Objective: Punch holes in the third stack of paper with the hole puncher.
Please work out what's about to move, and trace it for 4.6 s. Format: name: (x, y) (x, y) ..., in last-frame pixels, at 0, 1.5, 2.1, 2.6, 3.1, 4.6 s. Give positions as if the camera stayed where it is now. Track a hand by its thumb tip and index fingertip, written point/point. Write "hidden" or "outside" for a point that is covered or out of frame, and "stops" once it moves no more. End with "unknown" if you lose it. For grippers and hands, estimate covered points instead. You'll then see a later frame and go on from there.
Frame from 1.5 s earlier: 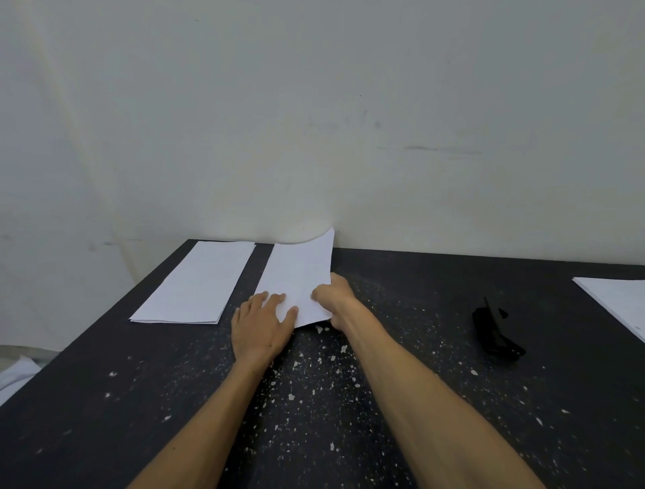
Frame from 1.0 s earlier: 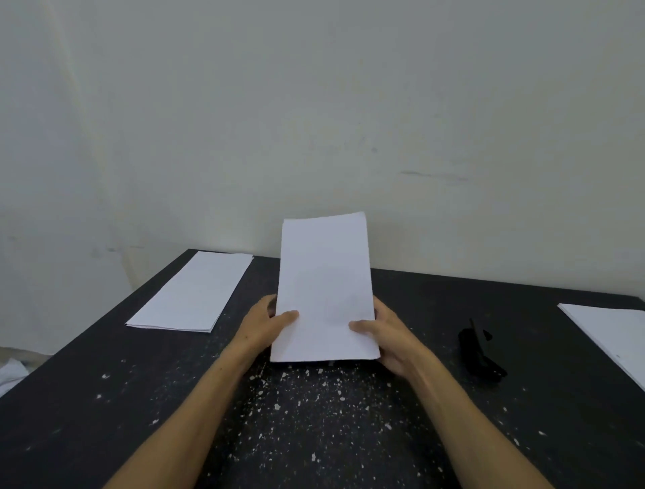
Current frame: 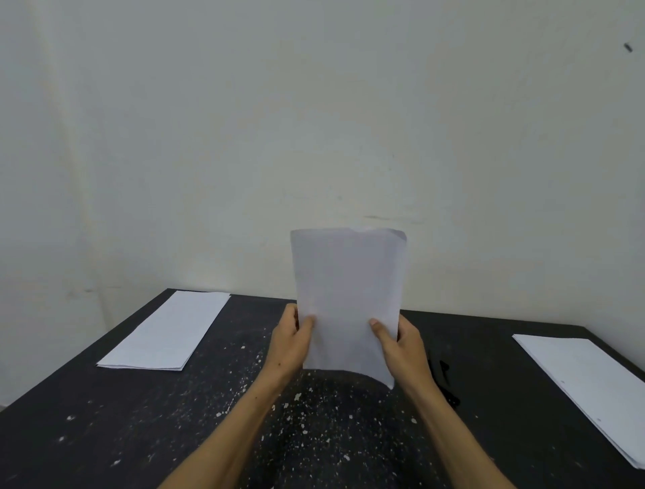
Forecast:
stack of white paper: (348, 302) (325, 320) (320, 333) (340, 292) (326, 312) (525, 395)
left hand: (312, 315)/(311, 318) (261, 307)/(263, 309) (276, 346)/(271, 350) (290, 314)/(300, 306) (303, 321)/(310, 314) (443, 359)/(425, 347)
right hand: (373, 318)/(370, 311) (372, 330)/(374, 319) (365, 356)/(367, 345) (368, 337)/(367, 325) (390, 332)/(384, 322) (552, 402)/(547, 394)

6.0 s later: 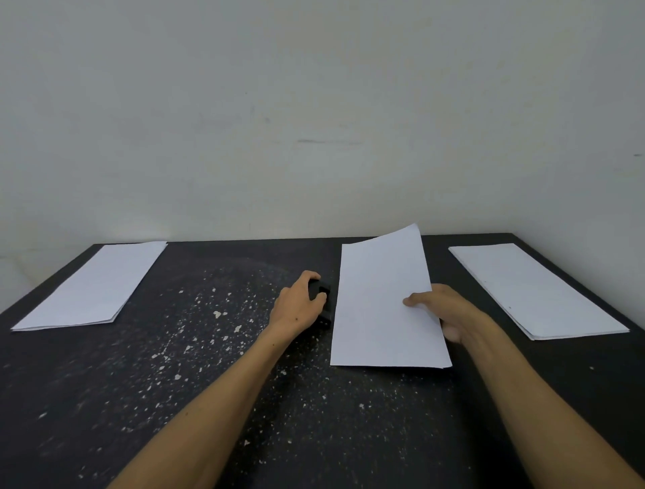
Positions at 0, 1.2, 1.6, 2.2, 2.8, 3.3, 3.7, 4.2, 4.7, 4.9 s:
stack of white paper: (385, 300) (363, 298) stops
black hole puncher: (319, 305) (306, 302) (305, 300) (308, 296) (314, 301) stops
left hand: (323, 290)/(319, 276) (309, 279)/(315, 279) (308, 276)/(315, 279) (306, 265)/(306, 264) (331, 286)/(319, 286) (328, 285)/(320, 280) (323, 286)/(316, 272) (321, 287)/(316, 273) (322, 291)/(323, 266) (323, 288)/(324, 268)
right hand: (407, 304)/(401, 298) (383, 302)/(379, 298) (376, 298)/(373, 294) (376, 290)/(371, 292) (375, 295)/(371, 293) stops

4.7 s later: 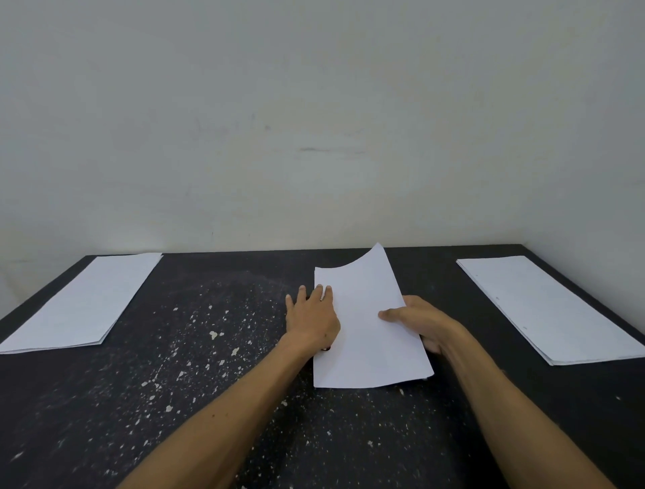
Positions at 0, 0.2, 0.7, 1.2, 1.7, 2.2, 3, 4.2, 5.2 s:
stack of white paper: (364, 320) (364, 319) (364, 320) (365, 322) (367, 336) (370, 347) (371, 356) stops
black hole puncher: (321, 329) (320, 330) (314, 326) (312, 327) (312, 330) (312, 332) (309, 335) (308, 335) (314, 336)
left hand: (324, 309)/(325, 282) (325, 306)/(327, 284) (313, 299)/(304, 309) (317, 309)/(315, 326) (314, 302)/(306, 325) (314, 303)/(305, 325) (314, 302)/(307, 325) (315, 303)/(307, 325) (325, 311)/(313, 288)
right hand: (381, 315)/(376, 311) (381, 315)/(377, 311) (381, 315)/(376, 312) (382, 318)/(376, 315) (387, 334)/(380, 328) (389, 345)/(381, 339) (391, 354)/(383, 347) stops

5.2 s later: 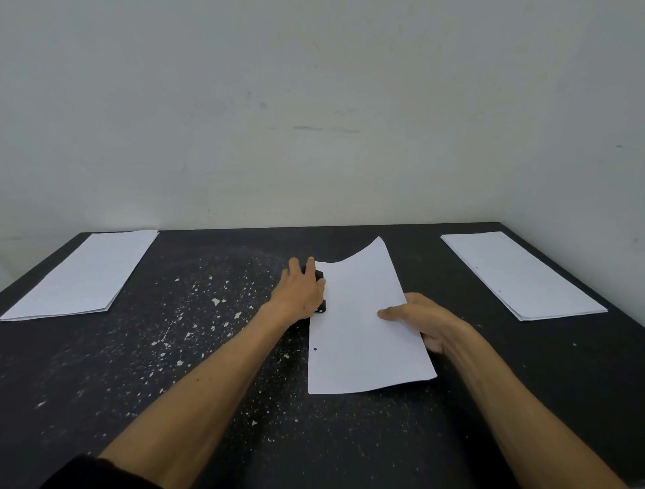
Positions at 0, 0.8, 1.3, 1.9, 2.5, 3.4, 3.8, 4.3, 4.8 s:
stack of white paper: (363, 318) (363, 319) (364, 318) (364, 319) (391, 317) (422, 275) (461, 257) (523, 248) (529, 261)
left hand: (321, 278)/(309, 258) (331, 282)/(318, 261) (323, 283)/(316, 262) (329, 282)/(320, 260) (329, 282)/(321, 262) (363, 258)/(372, 264) (403, 257)/(405, 258) (464, 250)/(465, 252) (486, 263)/(483, 263)
right hand: (381, 315)/(374, 311) (381, 315)/(374, 311) (382, 316)/(374, 312) (382, 315)/(374, 311) (408, 316)/(400, 310) (443, 276)/(438, 265) (482, 259)/(476, 252) (543, 246)/(539, 240) (552, 254)/(549, 252)

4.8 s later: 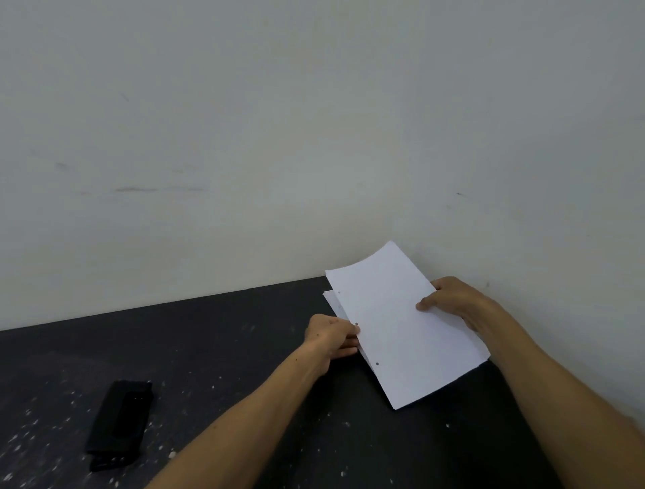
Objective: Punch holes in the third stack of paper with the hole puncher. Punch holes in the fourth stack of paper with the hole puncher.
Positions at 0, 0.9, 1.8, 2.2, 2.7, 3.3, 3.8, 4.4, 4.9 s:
stack of white paper: (400, 322) (395, 330) (367, 352) stops
left hand: (358, 330)/(356, 329) (354, 332)/(347, 330) (306, 328)/(310, 314) (73, 357)/(89, 344) outside outside outside outside outside
right hand: (421, 309)/(420, 305) (412, 323)/(416, 316) (338, 310)/(341, 295) (137, 342)/(152, 310) outside outside outside stops

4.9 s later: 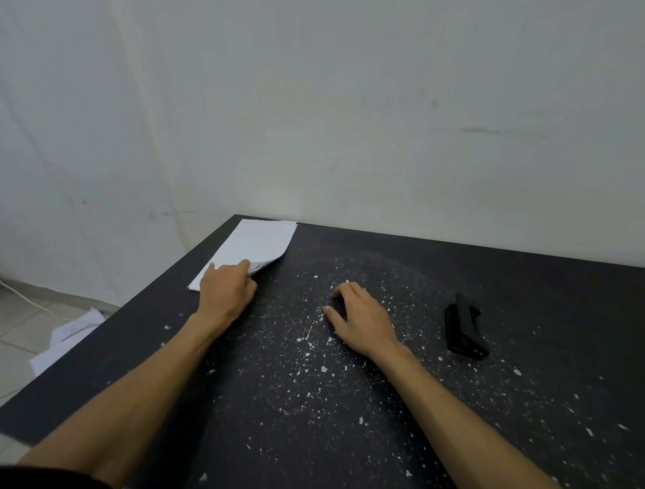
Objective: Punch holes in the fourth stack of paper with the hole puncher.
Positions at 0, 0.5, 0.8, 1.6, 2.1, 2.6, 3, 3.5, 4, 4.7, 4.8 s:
stack of white paper: (250, 251) (321, 280) (362, 289) (616, 219) outside outside outside outside outside outside outside
left hand: (244, 281)/(238, 284) (353, 308)/(352, 316) (370, 294)/(361, 296) (541, 240)/(536, 239) (577, 286)/(572, 277) (639, 183)/outside (634, 171)/outside (638, 164)/(624, 185) (607, 253)/(600, 249) (581, 240)/(558, 226) (567, 238)/(519, 199)
right hand: (325, 305)/(334, 294) (353, 282)/(354, 293) (402, 315)/(386, 294) outside outside outside outside outside outside outside outside

